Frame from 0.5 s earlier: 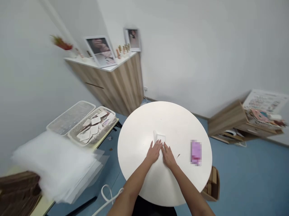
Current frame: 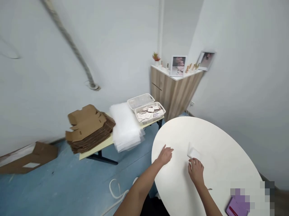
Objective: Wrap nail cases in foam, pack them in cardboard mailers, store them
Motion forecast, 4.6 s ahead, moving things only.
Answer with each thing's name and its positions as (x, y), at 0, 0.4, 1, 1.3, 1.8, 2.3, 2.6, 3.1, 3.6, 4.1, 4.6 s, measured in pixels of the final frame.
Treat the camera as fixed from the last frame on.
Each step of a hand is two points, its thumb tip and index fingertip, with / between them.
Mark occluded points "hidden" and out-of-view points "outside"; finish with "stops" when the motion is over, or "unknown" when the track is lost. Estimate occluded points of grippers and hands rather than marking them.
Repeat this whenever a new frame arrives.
brown cardboard mailer: (86, 122) (86, 122) (83, 128) (84, 126) (84, 125) (77, 114) (127, 112) (171, 151) (173, 160) (174, 156) (173, 154)
left hand: (171, 154)/(175, 151) (106, 147)/(108, 145) (83, 142)/(77, 142) (82, 141)/(78, 142) (77, 140)/(63, 134) (75, 132)/(62, 126) (108, 128)/(99, 118) (157, 161)/(162, 150) (163, 176)/(169, 174) (167, 167)/(170, 168) (166, 170)/(170, 172)
right hand: (191, 164)/(189, 161) (146, 145)/(145, 145) (91, 139)/(92, 137) (91, 138)/(92, 133) (92, 132)/(91, 132) (83, 115)/(80, 116) (130, 120)/(127, 117) (170, 166)/(168, 165) (171, 180)/(167, 175) (175, 174)/(173, 174) (184, 161)/(187, 159)

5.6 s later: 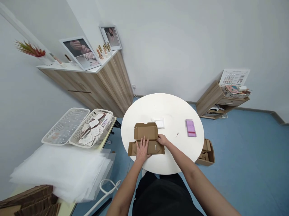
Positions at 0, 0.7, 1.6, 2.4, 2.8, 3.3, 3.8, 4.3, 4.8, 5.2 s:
right hand: (157, 140)/(155, 138) (162, 143)/(161, 144) (154, 146)/(155, 145) (155, 147)/(157, 142) (154, 158)/(147, 141) (153, 158)/(148, 140) (153, 158)/(148, 140) (153, 158)/(147, 140) (153, 158)/(148, 140) (151, 155)/(145, 138)

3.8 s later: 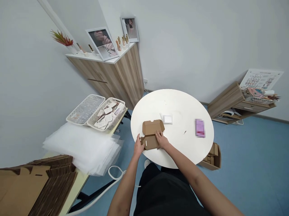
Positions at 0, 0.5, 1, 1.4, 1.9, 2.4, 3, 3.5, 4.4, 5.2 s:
nail case wrapped in white foam: (168, 119) (168, 119) (168, 119) (168, 119) (166, 119) (164, 117) (166, 132) (165, 136) (166, 134) hidden
brown cardboard mailer: (153, 134) (153, 134) (153, 134) (151, 130) (150, 125) (148, 120) (164, 125) (165, 126) (165, 126) (167, 135)
left hand: (143, 143)/(140, 134) (148, 141)/(146, 139) (145, 141)/(146, 139) (155, 142)/(150, 132) unknown
right hand: (157, 150)/(154, 133) (158, 150)/(154, 133) (157, 150)/(154, 132) (156, 146)/(152, 130) (168, 119)/(173, 117) (165, 118)/(167, 116) (168, 134)/(170, 130) (166, 135)/(167, 133) (174, 115)/(174, 116) (179, 138)/(173, 132)

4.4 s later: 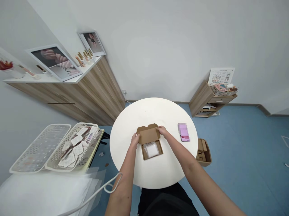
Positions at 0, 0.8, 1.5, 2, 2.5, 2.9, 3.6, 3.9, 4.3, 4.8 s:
brown cardboard mailer: (150, 141) (153, 152) (154, 163) (152, 161) (150, 154) (150, 154) (150, 156) (150, 157) (150, 157) (168, 158)
left hand: (141, 134)/(140, 132) (143, 161)/(146, 149) (150, 177)/(146, 164) (142, 165)/(140, 158) (138, 154)/(140, 149) (141, 151)/(140, 149) (140, 157)/(140, 152) (142, 163)/(140, 153) (143, 167)/(143, 155) (157, 159)/(155, 150)
right hand: (157, 128)/(157, 128) (165, 153)/(158, 147) (166, 168)/(163, 157) (163, 156)/(161, 150) (159, 147)/(157, 145) (157, 147)/(158, 148) (159, 153)/(158, 148) (161, 159)/(157, 149) (161, 159)/(156, 152) (180, 166)/(174, 158)

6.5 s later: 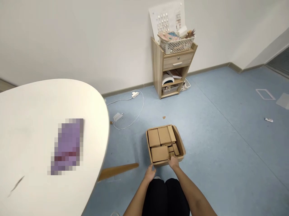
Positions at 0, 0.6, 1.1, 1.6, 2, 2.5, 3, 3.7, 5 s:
left hand: (157, 170)/(155, 162) outside unknown
right hand: (170, 159)/(169, 157) (168, 211)/(167, 210) unknown

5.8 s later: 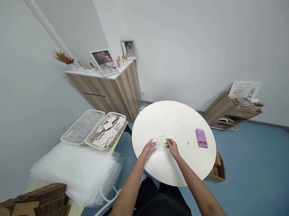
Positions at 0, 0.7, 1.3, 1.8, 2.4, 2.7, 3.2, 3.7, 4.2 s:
clear plastic nail case: (158, 142) (156, 144) (156, 144) (156, 144) (156, 144) (156, 144) (160, 142) (165, 141) (165, 144)
card of dark press-on nails: hidden hidden hidden (104, 137) (144, 133) (158, 142) (159, 144) (159, 144) (164, 146)
left hand: (152, 140)/(154, 139) (118, 145)/(118, 140) (107, 155)/(102, 147) (107, 155)/(102, 147) (134, 147)/(131, 138) (149, 152)/(147, 142) (155, 154)/(155, 143) (159, 156)/(159, 145) (157, 152)/(160, 144)
right hand: (167, 139)/(165, 141) (158, 135)/(159, 133) (102, 140)/(101, 139) (98, 139)/(98, 141) (144, 130)/(145, 131) (160, 137)/(159, 137) (166, 140)/(166, 138) (173, 141)/(171, 139) (168, 150)/(163, 147)

